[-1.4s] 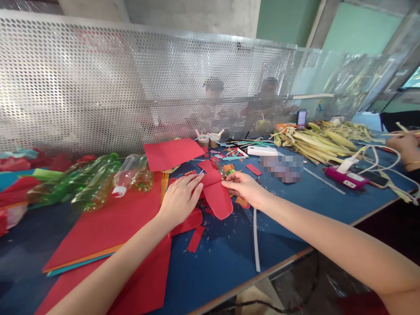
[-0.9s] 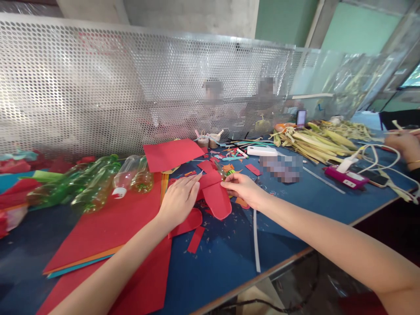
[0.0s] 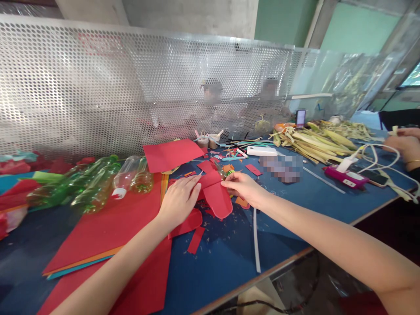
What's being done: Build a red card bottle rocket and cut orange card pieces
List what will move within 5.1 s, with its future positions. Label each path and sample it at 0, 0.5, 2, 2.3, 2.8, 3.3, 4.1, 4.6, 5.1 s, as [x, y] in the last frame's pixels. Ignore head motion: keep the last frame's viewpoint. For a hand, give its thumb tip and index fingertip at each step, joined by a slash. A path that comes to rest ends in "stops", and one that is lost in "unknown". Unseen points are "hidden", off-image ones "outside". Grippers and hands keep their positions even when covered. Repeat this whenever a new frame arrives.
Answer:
green bottle wrapped in red card: [205, 182] [206, 182] [206, 181] [205, 181] [196, 190] [191, 183] [181, 156] [193, 156] [209, 190]
rounded red card fin: [188, 222] [188, 222] [188, 222] [188, 222] [188, 222] [188, 222] [181, 218] [196, 188] [247, 204]
left hand: [197, 184]/[200, 177] [201, 186]/[201, 178] [202, 187]/[201, 178] [201, 184]/[199, 176] [184, 191]/[183, 171] [181, 198]/[181, 179] [179, 179]/[164, 162] [206, 199]/[198, 177] [178, 197]/[186, 174]
right hand: [219, 184]/[228, 182] [219, 184]/[228, 182] [220, 182]/[226, 182] [220, 176]/[227, 182] [259, 188]/[262, 191] [229, 211]/[228, 214] [190, 205]/[191, 203] [205, 177]/[206, 176] [238, 187]/[236, 186]

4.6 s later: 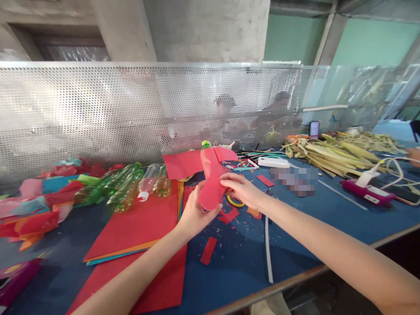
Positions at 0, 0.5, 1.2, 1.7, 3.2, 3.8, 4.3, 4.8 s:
green bottle wrapped in red card: [209, 164] [222, 197] [223, 188] [224, 190] [229, 188] stops
rounded red card fin: [212, 192] [259, 210] [228, 226] [231, 216] stops
blue hot glue gun: [277, 210] [277, 210] [277, 210] [273, 207] [231, 234] stops
left hand: [220, 204]/[212, 184] [194, 201]/[201, 180] [206, 206]/[204, 194] [209, 204]/[199, 191] [211, 206]/[204, 191] [211, 205]/[207, 193] stops
right hand: [219, 183]/[221, 183] [250, 195]/[248, 194] [227, 211]/[222, 213] [276, 215]/[274, 201] [247, 255]/[236, 238] stops

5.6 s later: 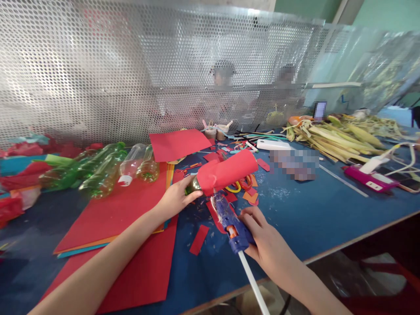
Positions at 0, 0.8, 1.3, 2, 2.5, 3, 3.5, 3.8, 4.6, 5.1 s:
blue hot glue gun: [232, 224] [226, 228] [232, 223] [236, 224] [278, 201] [243, 215] [239, 217] [241, 212] [274, 204] [289, 202]
right hand: [249, 239]/[234, 227] [244, 243]/[234, 232] [250, 236]/[240, 227] [254, 234]/[243, 225] [289, 205]/[285, 199] [255, 226]/[247, 217] [249, 224]/[244, 217] [253, 223]/[247, 216] [286, 210]/[281, 201] [275, 197]/[270, 182]

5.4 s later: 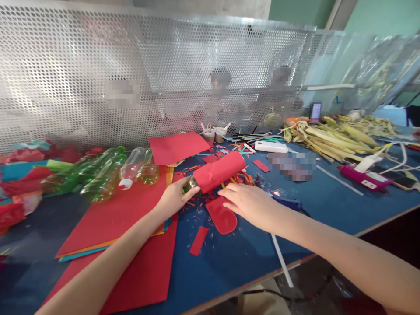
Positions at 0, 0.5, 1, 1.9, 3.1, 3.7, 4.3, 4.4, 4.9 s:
rounded red card fin: [221, 216] [217, 216] [214, 204] [215, 203] [216, 203] [218, 206] [219, 202] [218, 204] [218, 199]
left hand: [199, 186]/[195, 179] [199, 185]/[195, 181] [201, 188]/[196, 187] [204, 194]/[197, 182] [204, 195]/[194, 179] [204, 196]/[195, 175] [203, 194]/[193, 174] stops
right hand: [225, 203]/[221, 199] [225, 195]/[222, 199] [220, 189]/[217, 192] [218, 187]/[218, 190] [219, 189]/[213, 172] [244, 193]/[238, 174] [218, 185]/[212, 167] [219, 186]/[213, 167] [270, 194]/[273, 190]

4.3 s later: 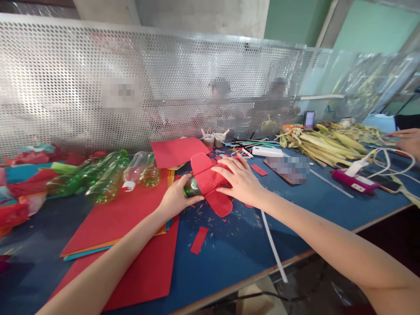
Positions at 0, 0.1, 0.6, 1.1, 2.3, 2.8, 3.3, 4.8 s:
green bottle wrapped in red card: [212, 179] [211, 179] [216, 173] [214, 176] [205, 180] [201, 176] [204, 174] [201, 170]
rounded red card fin: [219, 202] [218, 203] [218, 199] [211, 202] [204, 207] [203, 200] [209, 196] [201, 184]
left hand: [203, 196]/[194, 176] [203, 196]/[194, 176] [202, 194]/[192, 176] [189, 179]/[193, 182] [181, 176]/[176, 190] [172, 174]/[176, 182] [178, 173]/[180, 179] [150, 231]/[155, 214]
right hand: [218, 187]/[212, 170] [219, 188]/[213, 170] [267, 196]/[269, 192] [271, 195]/[267, 178] [233, 184]/[225, 163] [258, 192]/[256, 179] [274, 202]/[272, 194] [226, 197]/[224, 204]

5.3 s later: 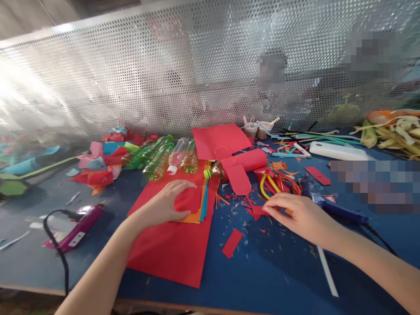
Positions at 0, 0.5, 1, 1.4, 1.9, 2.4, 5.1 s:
orange card sheet: [192, 217] [192, 217] [192, 217] [192, 217] [181, 215] [175, 215] [404, 62]
large red card sheet: [165, 191] [165, 192] [161, 191] [157, 192] [157, 190] [156, 192] [156, 196]
left hand: [188, 209]/[196, 189] [193, 203]/[199, 186] [192, 200]/[196, 190] [183, 197]/[192, 172] [175, 198]/[190, 181] [171, 197]/[191, 179] [210, 165]/[211, 157]
right hand: [267, 207]/[265, 214] [266, 211]/[265, 218] [266, 208]/[264, 215] [204, 227]/[200, 223] [191, 210]/[190, 208] [190, 208]/[190, 210] unknown

